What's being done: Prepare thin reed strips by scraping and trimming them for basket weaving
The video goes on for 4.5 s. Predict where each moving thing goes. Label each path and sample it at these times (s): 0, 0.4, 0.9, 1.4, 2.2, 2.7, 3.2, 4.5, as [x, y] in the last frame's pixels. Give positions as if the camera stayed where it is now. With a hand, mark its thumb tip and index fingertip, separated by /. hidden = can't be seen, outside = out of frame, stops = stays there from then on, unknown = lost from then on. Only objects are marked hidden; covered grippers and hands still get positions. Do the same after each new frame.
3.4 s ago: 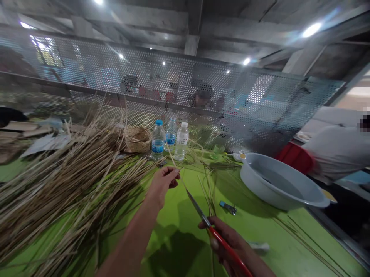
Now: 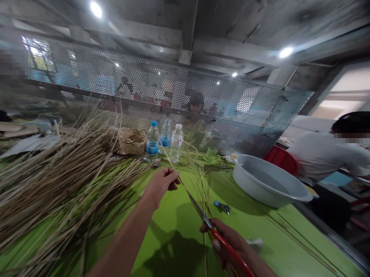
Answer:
red-handled scissors: [215, 233] [211, 231] [205, 225] [210, 230] stops
thin pale reed strip: [180, 179] [177, 178] [173, 176] [177, 180] stops
left hand: [179, 173]/[177, 178] [179, 174]/[175, 179] [174, 172]/[170, 176] [178, 177]/[175, 181] stops
right hand: [211, 238]/[202, 233] [205, 237]/[200, 231] [197, 230]/[195, 223] [202, 236]/[196, 225] [206, 236]/[198, 229] [205, 235]/[199, 224] [201, 236]/[199, 229] [206, 233]/[199, 228]

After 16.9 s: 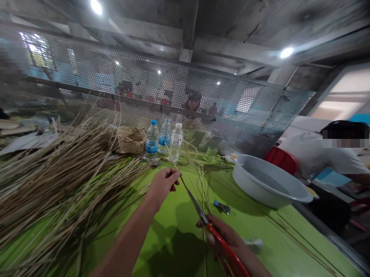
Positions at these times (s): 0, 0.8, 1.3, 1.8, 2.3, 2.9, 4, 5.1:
right hand: [205, 233]/[199, 224] [203, 240]/[199, 232] stops

